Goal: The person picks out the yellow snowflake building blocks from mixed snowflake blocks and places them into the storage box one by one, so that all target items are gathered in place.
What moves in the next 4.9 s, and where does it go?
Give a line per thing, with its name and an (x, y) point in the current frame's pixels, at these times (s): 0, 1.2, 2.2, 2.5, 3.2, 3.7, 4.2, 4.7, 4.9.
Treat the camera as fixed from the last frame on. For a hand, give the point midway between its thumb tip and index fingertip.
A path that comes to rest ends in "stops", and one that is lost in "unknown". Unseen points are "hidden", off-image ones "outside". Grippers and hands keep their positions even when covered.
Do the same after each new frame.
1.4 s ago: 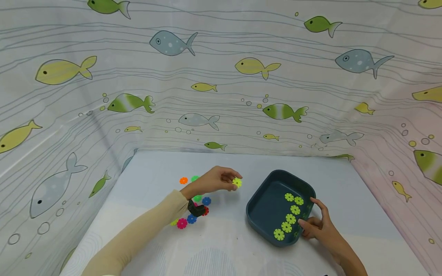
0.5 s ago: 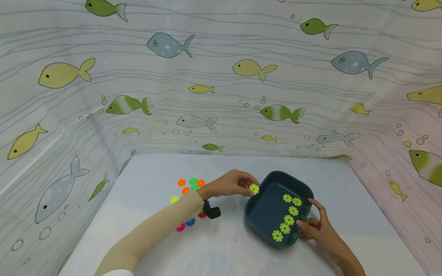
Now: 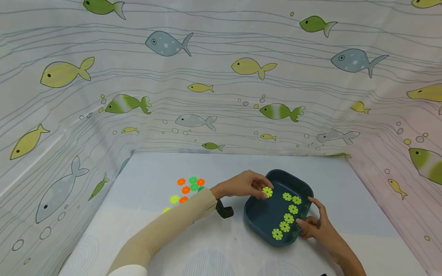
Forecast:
yellow snowflake block: (267, 192) (285, 199) (286, 204) stops
left hand: (266, 194) (284, 202) (284, 206) (283, 205) (282, 204) (282, 204) (286, 201) (281, 194) (274, 192)

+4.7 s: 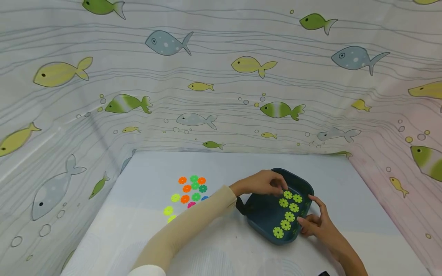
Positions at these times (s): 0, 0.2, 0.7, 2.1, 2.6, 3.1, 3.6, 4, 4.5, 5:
left hand: (281, 192) (274, 191) (255, 188) (197, 192) (180, 195) (173, 198) (172, 199) (172, 200) (172, 195) (176, 192)

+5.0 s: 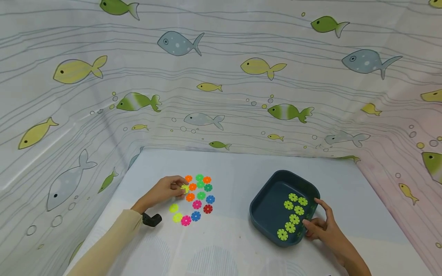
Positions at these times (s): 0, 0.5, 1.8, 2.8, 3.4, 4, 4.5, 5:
yellow snowflake block: (185, 188) (192, 186) (207, 184) (222, 186) (233, 186) (244, 186) (255, 189) (266, 193)
left hand: (182, 190) (189, 188) (204, 186) (219, 188) (230, 188) (241, 188) (253, 192) (264, 195)

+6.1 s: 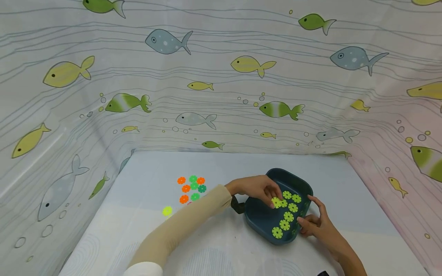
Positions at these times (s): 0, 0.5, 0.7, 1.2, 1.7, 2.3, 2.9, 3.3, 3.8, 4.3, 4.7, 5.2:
left hand: (275, 205) (279, 209) (279, 210) (278, 212) (278, 213) (278, 214) (280, 207) (274, 201) (258, 195) (237, 193) (222, 192) (204, 193)

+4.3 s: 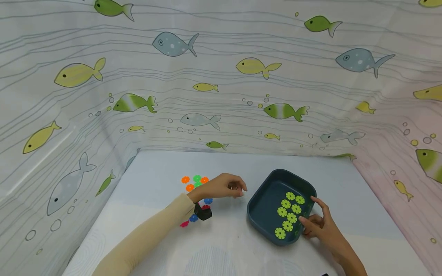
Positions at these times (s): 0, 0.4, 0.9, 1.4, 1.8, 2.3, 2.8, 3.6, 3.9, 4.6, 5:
yellow snowflake block: hidden hidden (171, 209) (171, 209) (171, 209) (171, 209) (171, 209) (171, 208) (171, 208) (170, 205) (176, 200)
left hand: (240, 194) (226, 192) (208, 193) (193, 197) (181, 200) (172, 206) (170, 206) (167, 208) (166, 210) (167, 204) (171, 202)

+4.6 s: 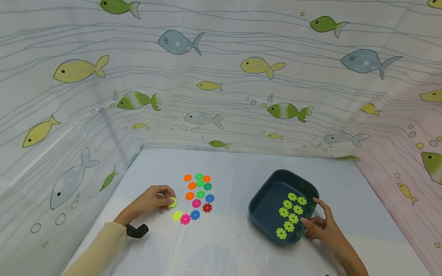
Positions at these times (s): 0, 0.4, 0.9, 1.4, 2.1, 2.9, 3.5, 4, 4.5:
yellow snowflake block: (172, 202) (178, 198) (185, 190) (193, 186) (203, 184) (212, 183) (220, 184) (227, 184) (234, 184)
left hand: (169, 201) (173, 200) (182, 191) (191, 188) (200, 186) (209, 186) (218, 186) (224, 186) (232, 186)

